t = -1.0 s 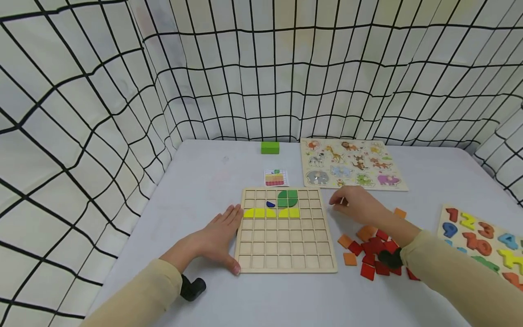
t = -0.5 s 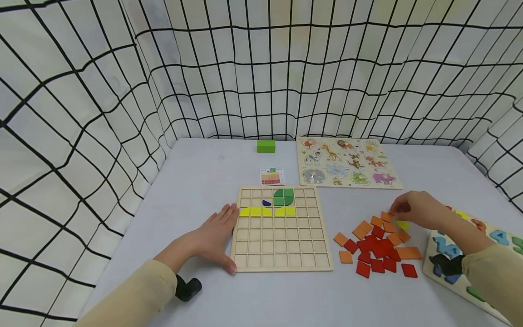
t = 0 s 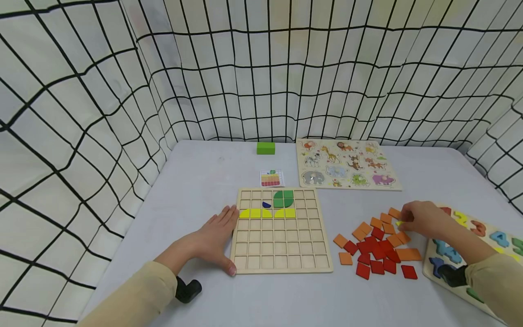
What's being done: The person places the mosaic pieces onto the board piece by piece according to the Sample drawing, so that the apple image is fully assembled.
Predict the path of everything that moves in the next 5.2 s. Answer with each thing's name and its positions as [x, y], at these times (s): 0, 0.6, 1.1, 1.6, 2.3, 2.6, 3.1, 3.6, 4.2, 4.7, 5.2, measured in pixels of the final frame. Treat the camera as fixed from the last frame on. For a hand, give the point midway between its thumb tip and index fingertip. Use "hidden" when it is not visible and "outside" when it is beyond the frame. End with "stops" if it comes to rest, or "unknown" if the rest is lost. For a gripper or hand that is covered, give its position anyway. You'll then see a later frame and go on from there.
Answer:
yellow curved mosaic tile: [379, 214] [347, 199] [306, 211] [302, 213] stops
orange square mosaic tile: [340, 241] [340, 241] [340, 241] [340, 241] [340, 241] [339, 240] [339, 238] [306, 222] stops

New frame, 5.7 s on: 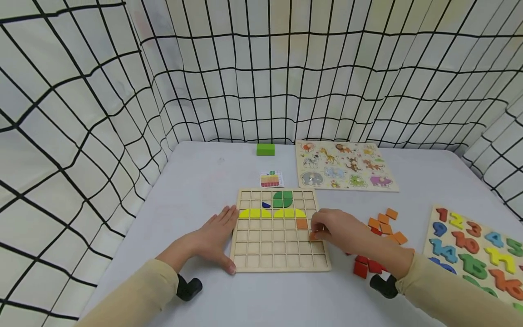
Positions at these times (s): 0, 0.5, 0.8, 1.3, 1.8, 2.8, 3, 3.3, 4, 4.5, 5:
orange square mosaic tile: [314, 236] [303, 235] stops
orange square mosaic tile: [391, 213] [391, 213] [391, 213] [391, 213] [391, 213] [316, 208] [300, 215] [289, 223] stops
right hand: [305, 236] [293, 232] [293, 232] [345, 211] [377, 215] [307, 210] [289, 215] [278, 221] [277, 222] [297, 213] [365, 216]

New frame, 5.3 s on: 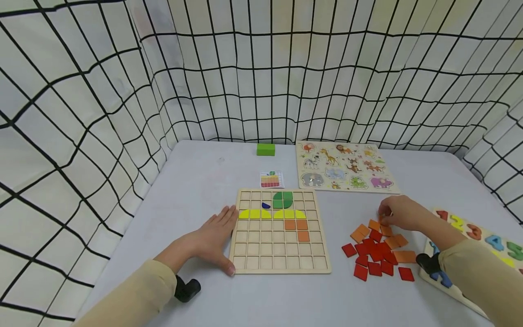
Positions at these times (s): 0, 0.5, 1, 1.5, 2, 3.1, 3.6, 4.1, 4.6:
orange square mosaic tile: [384, 221] [376, 212] [295, 230] [291, 236] stops
orange square mosaic tile: [374, 225] [374, 225] [374, 225] [374, 225] [374, 225] [367, 217] [303, 218] [280, 225] [279, 225]
right hand: [368, 221] [360, 215] [287, 228] [280, 233] [304, 224] [351, 219] [293, 215] [268, 222] [268, 225]

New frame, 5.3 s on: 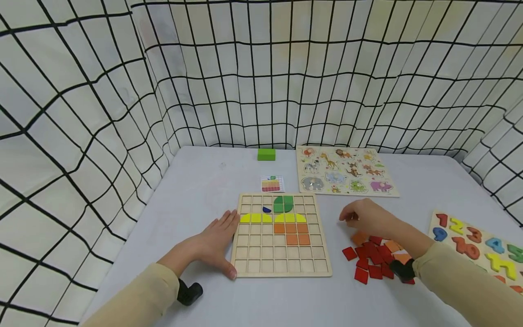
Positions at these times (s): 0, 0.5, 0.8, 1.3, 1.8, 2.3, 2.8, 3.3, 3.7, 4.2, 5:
orange square mosaic tile: [358, 239] [358, 239] [358, 239] [356, 237] [298, 232] [280, 239] stops
orange square mosaic tile: [363, 234] [363, 234] [363, 234] [363, 234] [363, 234] [363, 234] [363, 234] [363, 234] [363, 234] [360, 232] [272, 225]
right hand: [329, 225] [342, 240] [341, 237] [341, 239] [289, 228] [268, 235] [269, 236] [318, 221] [353, 228] [344, 231] [262, 223]

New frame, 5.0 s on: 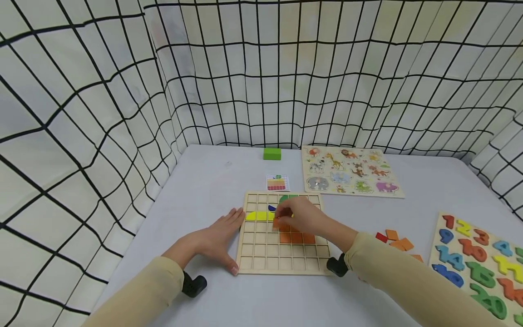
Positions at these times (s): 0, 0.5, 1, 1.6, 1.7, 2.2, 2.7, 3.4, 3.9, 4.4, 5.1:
orange square mosaic tile: [406, 244] [406, 244] [406, 244] [406, 244] [406, 244] [405, 243] [367, 220] [273, 236] stops
right hand: [267, 221] [261, 224] [264, 224] [358, 226] [372, 231] [391, 245] [353, 225] [262, 233] [261, 235] [318, 220] [402, 258]

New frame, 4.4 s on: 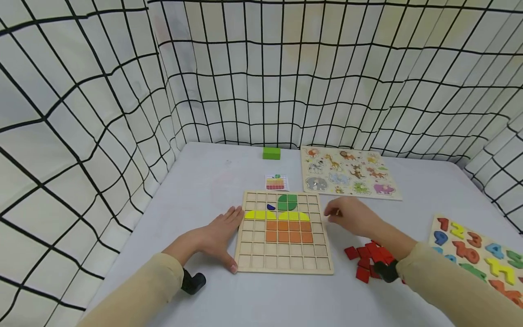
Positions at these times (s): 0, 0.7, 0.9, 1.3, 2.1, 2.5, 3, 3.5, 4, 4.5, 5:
orange square mosaic tile: [412, 261] [412, 261] [412, 261] [371, 230] [261, 223] stops
orange square mosaic tile: [388, 235] [388, 235] [388, 235] [388, 235] [388, 235] [388, 235] [388, 235] [388, 235] [388, 235] [335, 209] [262, 233]
right hand: [316, 219] [398, 258] [398, 257] [359, 233] [250, 219] [249, 222] [267, 216] [357, 224] [372, 235] [321, 216] [251, 230]

